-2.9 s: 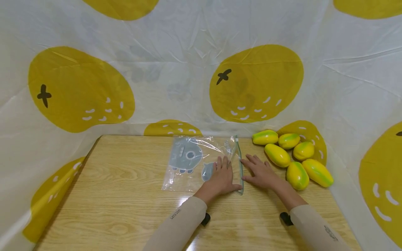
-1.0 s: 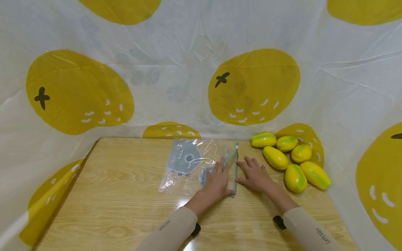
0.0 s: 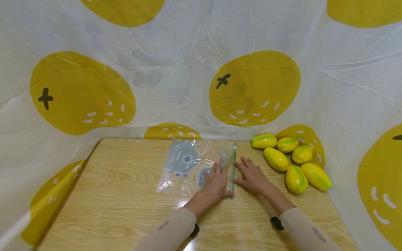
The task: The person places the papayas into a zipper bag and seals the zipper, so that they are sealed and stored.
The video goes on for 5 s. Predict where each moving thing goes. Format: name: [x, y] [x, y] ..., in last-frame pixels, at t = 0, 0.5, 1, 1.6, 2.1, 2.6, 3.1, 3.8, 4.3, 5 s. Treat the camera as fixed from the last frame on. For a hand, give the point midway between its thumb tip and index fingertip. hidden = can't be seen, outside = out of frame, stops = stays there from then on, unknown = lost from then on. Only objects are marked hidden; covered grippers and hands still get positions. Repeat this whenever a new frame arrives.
yellow-green papaya: [276, 159] [276, 159] [276, 159] [276, 159] [276, 158] [275, 157] [274, 157] [267, 157] [255, 162] [238, 166]

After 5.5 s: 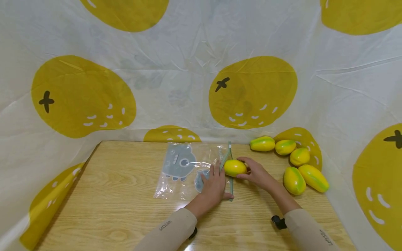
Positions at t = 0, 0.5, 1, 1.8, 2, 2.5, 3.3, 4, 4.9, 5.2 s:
yellow-green papaya: [234, 168] [228, 167] [225, 166] [222, 164] [220, 163] [217, 162] [215, 160] stops
right hand: [241, 168] [241, 166] [238, 167] [237, 165] [236, 165] [235, 164] [234, 163] [269, 165] [300, 180] [299, 181]

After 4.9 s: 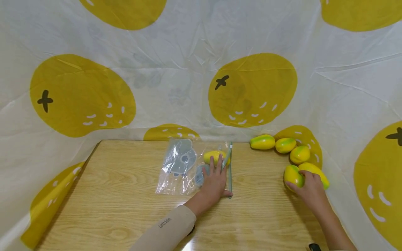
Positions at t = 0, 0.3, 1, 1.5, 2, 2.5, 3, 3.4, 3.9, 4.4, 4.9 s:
yellow-green papaya: [294, 178] [293, 178] [290, 176] [278, 169] [261, 163] [246, 164] [241, 165] [238, 163] [231, 163] [226, 163] [223, 162]
right hand: [300, 178] [299, 179] [297, 177] [284, 168] [267, 163] [252, 163] [250, 164] [247, 163] [239, 164] stops

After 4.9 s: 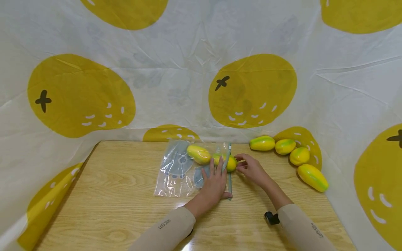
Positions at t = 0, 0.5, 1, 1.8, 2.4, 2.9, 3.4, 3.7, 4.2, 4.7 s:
yellow-green papaya: [224, 162] [220, 160] [217, 157] stops
right hand: [240, 163] [236, 162] [234, 161] [233, 159] [247, 161] [278, 164] [304, 165] [312, 168] [311, 173] [309, 176]

